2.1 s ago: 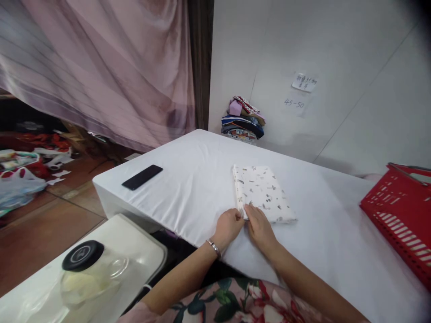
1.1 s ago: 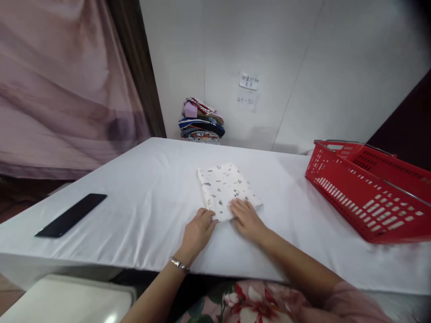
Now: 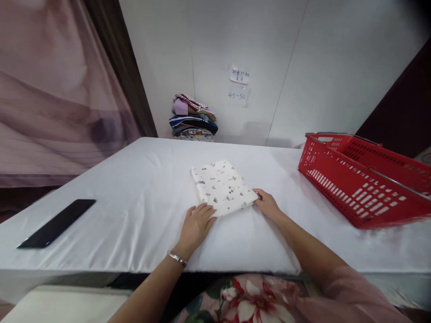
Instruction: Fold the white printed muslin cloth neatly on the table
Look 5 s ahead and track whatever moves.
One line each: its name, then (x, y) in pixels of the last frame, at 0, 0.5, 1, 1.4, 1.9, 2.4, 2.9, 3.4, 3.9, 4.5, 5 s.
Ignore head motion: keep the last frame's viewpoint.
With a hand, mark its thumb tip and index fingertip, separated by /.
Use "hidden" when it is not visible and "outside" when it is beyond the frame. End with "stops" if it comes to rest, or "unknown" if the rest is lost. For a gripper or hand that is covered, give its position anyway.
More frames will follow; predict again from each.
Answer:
white printed muslin cloth: (223, 187) (222, 187) (221, 187) (223, 188) (221, 192) (220, 192) (224, 192) (226, 189) (226, 185) (228, 182) (227, 177)
left hand: (214, 218)/(217, 211) (214, 223)/(217, 211) (211, 209)/(215, 208) (202, 190)/(198, 184) (204, 193)/(201, 187) (205, 195)/(202, 188) (206, 196)/(202, 189) (212, 196)/(206, 190) (211, 197)/(209, 191) (200, 190)/(209, 179) (204, 190)/(211, 180)
right hand: (257, 200)/(250, 191) (258, 201)/(249, 191) (230, 206)/(226, 197) (207, 187)/(204, 180) (202, 180)/(199, 175) (197, 177)/(196, 172) (218, 173)/(219, 166) (225, 171)/(227, 163) (232, 169)/(236, 163) (245, 174)/(249, 172) (237, 179)/(234, 175)

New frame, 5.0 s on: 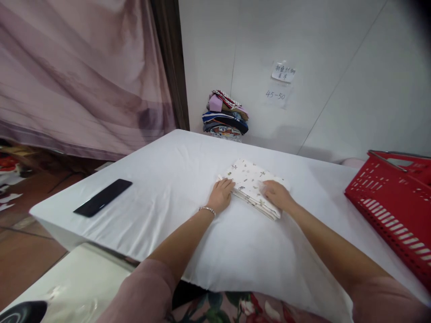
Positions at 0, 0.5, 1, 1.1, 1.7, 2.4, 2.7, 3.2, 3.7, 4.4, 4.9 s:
left hand: (227, 193)/(236, 184) (235, 189)/(239, 188) (234, 189)/(237, 188) (234, 188)/(238, 188) (216, 181)/(216, 176) (220, 177)/(218, 177) (234, 187)/(235, 180) (245, 196)/(249, 192) (244, 196)/(249, 191) (221, 187)/(230, 179) (223, 187)/(229, 187)
right hand: (265, 189)/(262, 184) (253, 198)/(250, 198) (252, 199)/(250, 198) (252, 199)/(250, 200) (252, 200)/(246, 196) (252, 199)/(245, 197) (264, 198)/(257, 193) (282, 219)/(275, 209) (278, 218)/(272, 211) (275, 221)/(268, 207) (283, 217)/(274, 205)

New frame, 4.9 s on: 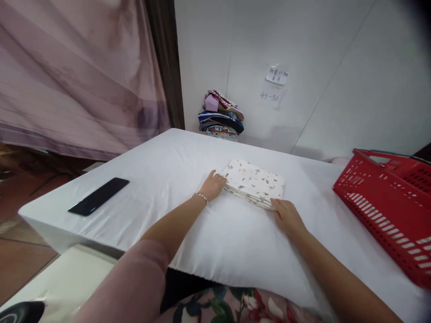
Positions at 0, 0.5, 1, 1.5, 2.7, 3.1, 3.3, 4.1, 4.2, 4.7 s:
left hand: (221, 184)/(226, 185) (225, 201)/(233, 195) (234, 199)/(239, 196) (234, 198)/(238, 197) (230, 198)/(232, 199) (224, 186)/(226, 188) (226, 177)/(226, 177) (226, 173)/(223, 176) stops
right hand: (279, 212)/(270, 201) (278, 215)/(268, 203) (259, 206)/(255, 202) (260, 204)/(255, 201) (241, 213)/(236, 199) (257, 206)/(257, 196) stops

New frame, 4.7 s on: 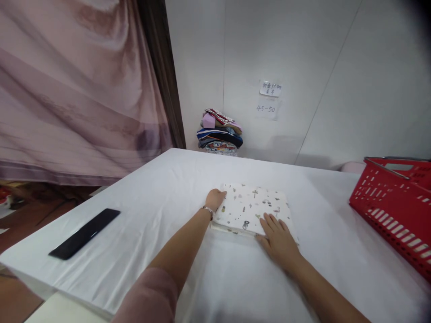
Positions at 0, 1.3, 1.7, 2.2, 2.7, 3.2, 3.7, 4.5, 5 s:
left hand: (225, 192)/(223, 197) (226, 183)/(224, 188) (221, 191)/(221, 200) (219, 207)/(218, 209) (218, 207)/(217, 204) (236, 230)/(236, 215) (219, 224)/(234, 218) (250, 227)/(259, 209) (250, 218)/(257, 199)
right hand: (258, 236)/(260, 220) (259, 236)/(260, 221) (258, 236)/(260, 220) (259, 235)/(260, 220) (259, 234)/(260, 220) (277, 244)/(269, 225) (294, 242)/(275, 227) (297, 226)/(278, 212) (283, 234)/(271, 212)

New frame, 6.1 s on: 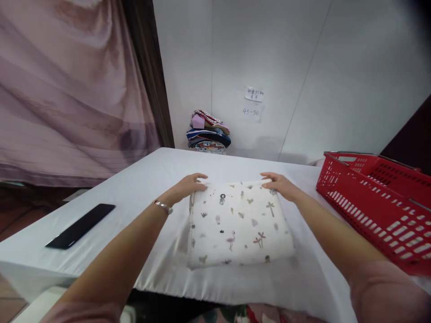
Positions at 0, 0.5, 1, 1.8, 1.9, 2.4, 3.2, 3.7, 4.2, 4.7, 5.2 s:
white printed muslin cloth: (238, 223) (235, 224) (233, 223) (234, 224) (234, 224) (234, 224) (229, 223) (228, 224) stops
left hand: (207, 188)/(207, 179) (206, 192)/(205, 190) (207, 194)/(207, 194) (203, 198)/(201, 197) (203, 195)/(200, 195) (201, 193)/(197, 197) (196, 222)/(190, 231) (201, 250)/(194, 254) (196, 243)/(191, 254) (191, 246)/(188, 255) (210, 222)/(206, 211)
right hand: (263, 186)/(260, 176) (251, 192)/(251, 188) (241, 194)/(239, 195) (241, 194)/(243, 196) (241, 193)/(242, 196) (239, 193)/(241, 195) (229, 204)/(224, 203) (205, 198)/(205, 200) (205, 192)/(204, 195) (203, 195)/(202, 196) (203, 196)/(203, 196)

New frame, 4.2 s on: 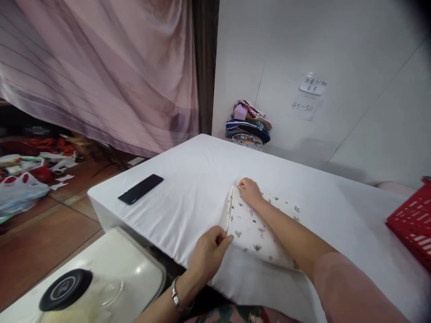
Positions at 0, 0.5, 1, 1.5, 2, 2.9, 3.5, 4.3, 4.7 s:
white printed muslin cloth: (260, 228) (258, 228) (259, 227) (261, 225) (264, 226) (264, 226) (264, 225) (264, 220) (260, 216)
left hand: (230, 237)/(223, 245) (223, 237)/(219, 245) (244, 219)/(240, 206) (249, 201)/(247, 193) (248, 200)/(241, 189) (247, 200)/(242, 189) (249, 199)/(246, 189) (238, 191)/(241, 187) (237, 190)/(239, 186)
right hand: (240, 186)/(239, 188) (237, 188)/(236, 189) (238, 189)/(237, 189) (243, 204)/(239, 191) (282, 199)/(282, 193) (269, 193)/(267, 195) (278, 196)/(277, 200) (286, 190)/(285, 188) (270, 191)/(266, 183)

